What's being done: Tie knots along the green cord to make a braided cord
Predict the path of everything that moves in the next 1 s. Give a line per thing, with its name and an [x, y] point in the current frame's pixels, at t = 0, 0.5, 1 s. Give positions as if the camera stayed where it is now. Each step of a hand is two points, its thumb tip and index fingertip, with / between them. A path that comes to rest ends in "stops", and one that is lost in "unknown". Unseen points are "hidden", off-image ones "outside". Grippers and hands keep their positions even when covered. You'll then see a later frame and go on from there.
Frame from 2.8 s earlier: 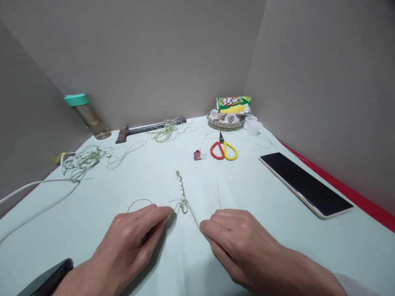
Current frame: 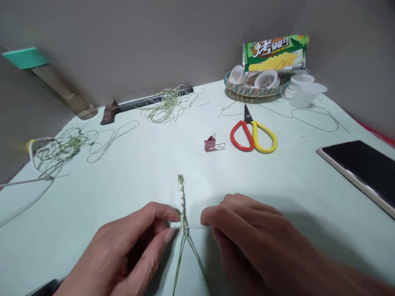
right hand: [203, 232]/[201, 243] [210, 234]/[201, 245] [241, 245]/[215, 252]

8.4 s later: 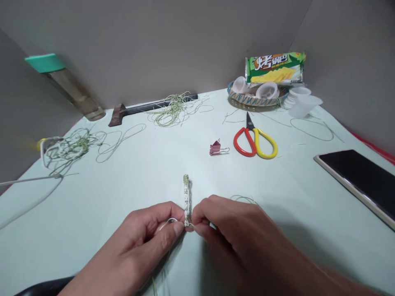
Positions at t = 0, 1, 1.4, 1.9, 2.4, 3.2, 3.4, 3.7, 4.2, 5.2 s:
green and white braided cord: [186, 206] [188, 200] [189, 201] [190, 198] [191, 205] stops
left hand: [190, 216]/[185, 239] [188, 217]/[178, 241] [196, 219]/[174, 242] [186, 220]/[178, 240] [193, 219]/[195, 233] [204, 234]/[192, 250] [200, 221]/[183, 250] [200, 229]/[175, 251] [197, 210]/[177, 246] [210, 221]/[192, 233]
right hand: [215, 240]/[204, 245] [198, 226]/[188, 238] [205, 235]/[193, 243] [205, 229]/[188, 233] [210, 233]/[195, 225] [210, 234]/[210, 251] [213, 239]/[209, 246] [222, 250]/[218, 244] [214, 228]/[213, 236] [204, 220]/[210, 235]

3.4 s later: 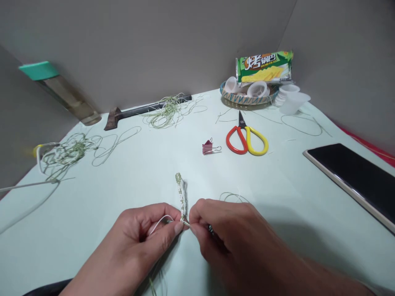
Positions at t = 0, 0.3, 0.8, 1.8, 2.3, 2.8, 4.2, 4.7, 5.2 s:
green and white braided cord: [183, 203] [183, 203] [184, 202] [182, 202] [178, 201] [172, 197] hidden hidden hidden
left hand: [192, 218]/[177, 247] [192, 226]/[168, 248] [188, 207]/[171, 243] [199, 217]/[185, 231] [190, 210]/[174, 232] [176, 205]/[168, 226] unknown
right hand: [207, 236]/[201, 242] [215, 246]/[209, 239] [207, 225]/[206, 232] [197, 217]/[203, 231] [188, 205]/[184, 195] [156, 195]/[178, 177] unknown

